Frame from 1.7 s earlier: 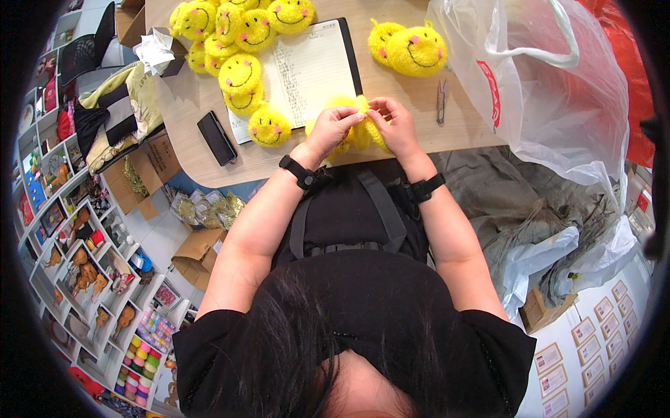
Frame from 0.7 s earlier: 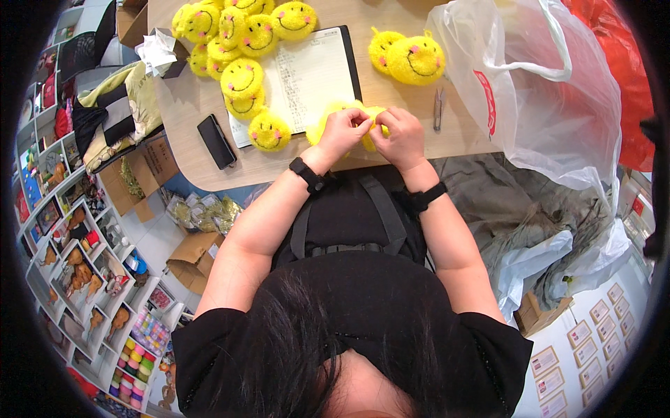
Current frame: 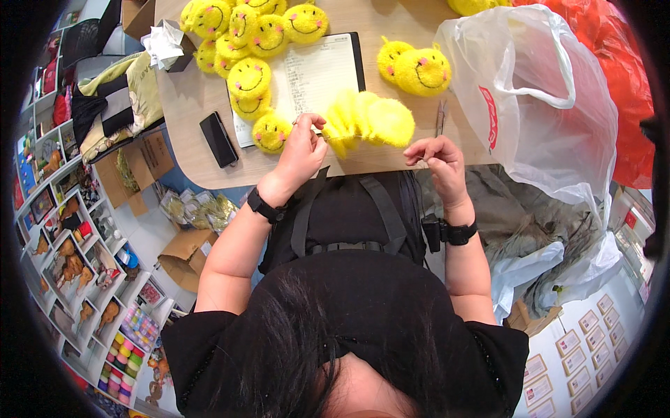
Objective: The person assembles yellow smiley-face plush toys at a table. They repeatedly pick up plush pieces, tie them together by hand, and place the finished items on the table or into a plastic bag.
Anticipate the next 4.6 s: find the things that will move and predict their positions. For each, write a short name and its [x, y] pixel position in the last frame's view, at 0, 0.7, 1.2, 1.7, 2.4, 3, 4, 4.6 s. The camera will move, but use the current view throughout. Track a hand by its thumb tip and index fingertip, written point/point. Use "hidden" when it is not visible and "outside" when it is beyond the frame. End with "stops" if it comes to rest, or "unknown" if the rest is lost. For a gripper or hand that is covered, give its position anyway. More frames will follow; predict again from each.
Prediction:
yellow smiley plushes strung on a wire: [364, 119] [350, 138] [354, 141] [349, 136] [339, 136] stops
stack of yellow smiley plushes: [423, 71] [423, 71] [423, 71] [418, 71] [383, 127] [385, 142] [387, 152] [381, 150]
left hand: [320, 139]/[322, 123] [322, 151]/[327, 141] [365, 155]/[365, 151] [350, 145]/[348, 147] [377, 155]/[356, 107] [373, 153]/[367, 132] stops
right hand: [426, 160]/[427, 158] [393, 171]/[393, 170] [394, 145]/[397, 142] [417, 68]/[427, 66] [382, 148]/[398, 126] [398, 150]/[418, 124] [398, 150]/[404, 142] [396, 148]/[396, 145]

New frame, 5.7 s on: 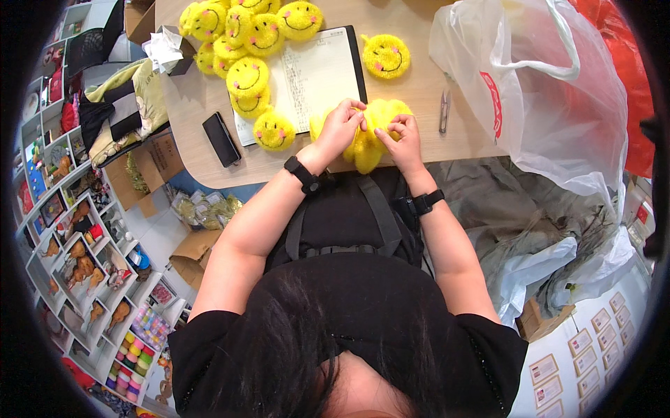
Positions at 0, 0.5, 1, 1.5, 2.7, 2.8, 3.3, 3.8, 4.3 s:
single yellow smiley plush: [386, 56] [386, 56] [386, 56] [386, 56] [386, 56] [386, 56] [377, 57] [397, 70] [394, 119]
left hand: [361, 115]/[364, 108] [366, 118]/[368, 103] [367, 125]/[369, 104] [367, 129]/[370, 110] [379, 145]/[382, 136] [378, 139]/[380, 138] [359, 124]/[360, 126] [365, 110]/[366, 112] [386, 112]/[387, 112]
right hand: [376, 132]/[387, 131] [378, 134]/[375, 126] [377, 130]/[377, 127] [377, 130]/[379, 130] [385, 136]/[392, 140] [390, 124]/[394, 139] [362, 43]/[370, 33] [412, 58]/[417, 59] [385, 128]/[385, 124]

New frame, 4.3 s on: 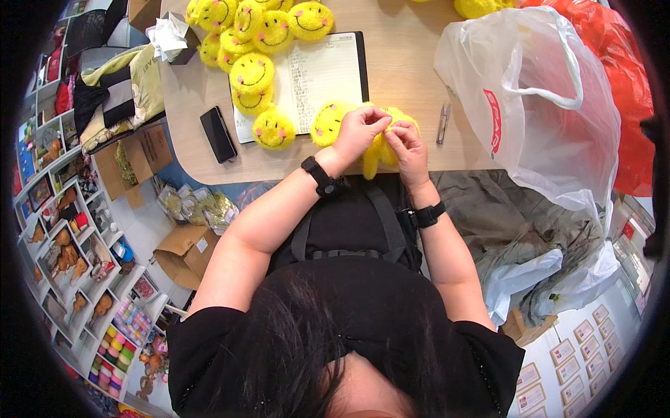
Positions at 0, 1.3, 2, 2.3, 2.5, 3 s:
yellow smiley plushes strung on a wire: [345, 131] [348, 128] [364, 147] [390, 114] [396, 96] [396, 96]
stack of yellow smiley plushes: [398, 136] [398, 136] [396, 130] [424, 89] [423, 70] [423, 70]
single yellow smiley plush: [396, 127] [401, 134] [418, 129] [442, 84] [440, 69] [440, 69]
left hand: [389, 120]/[390, 120] [380, 133]/[384, 124] [341, 147]/[347, 141] [386, 135]/[409, 119] [372, 105]/[383, 102] [332, 126]/[328, 106]
right hand: [388, 136]/[387, 132] [404, 138]/[400, 142] [446, 135]/[438, 135] [469, 115]/[461, 109] [455, 105]/[450, 102] [433, 151]/[439, 143]

